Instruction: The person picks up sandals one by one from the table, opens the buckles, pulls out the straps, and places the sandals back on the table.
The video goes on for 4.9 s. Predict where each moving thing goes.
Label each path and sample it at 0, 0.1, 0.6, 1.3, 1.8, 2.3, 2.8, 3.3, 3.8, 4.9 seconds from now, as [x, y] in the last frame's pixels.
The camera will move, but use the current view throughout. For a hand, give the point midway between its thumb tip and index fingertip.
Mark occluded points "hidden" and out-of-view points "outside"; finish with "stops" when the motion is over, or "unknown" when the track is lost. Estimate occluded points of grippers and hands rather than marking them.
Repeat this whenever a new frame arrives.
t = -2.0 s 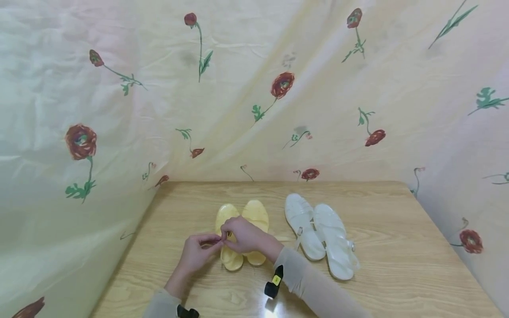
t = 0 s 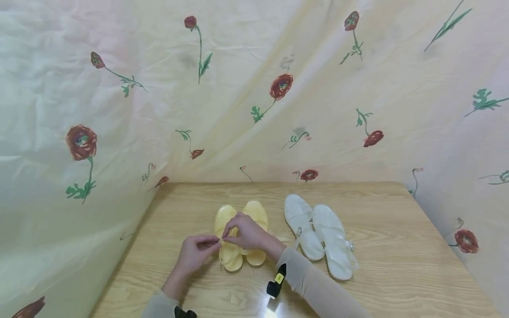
yellow buckle sandal: [228, 238] [228, 238] [228, 238] [229, 237] [229, 237] [229, 237] [229, 238] [227, 238] [229, 237] [210, 212]
left hand: [228, 242] [228, 243] [228, 243] [228, 243] [228, 243] [227, 244] [223, 229] [226, 233] [223, 230] [210, 204]
right hand: [231, 239] [231, 239] [235, 237] [233, 239] [227, 241] [232, 229] [242, 221] [242, 225] [228, 223] [228, 195]

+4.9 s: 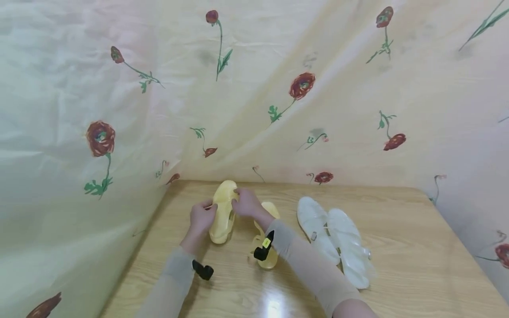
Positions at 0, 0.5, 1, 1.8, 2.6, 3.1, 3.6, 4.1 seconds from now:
left hand: [223, 204] [226, 209] [252, 195] [284, 233] [280, 248] stops
right hand: [241, 196] [247, 199] [280, 192] [302, 234] [291, 245] [289, 244] [286, 247] [286, 247]

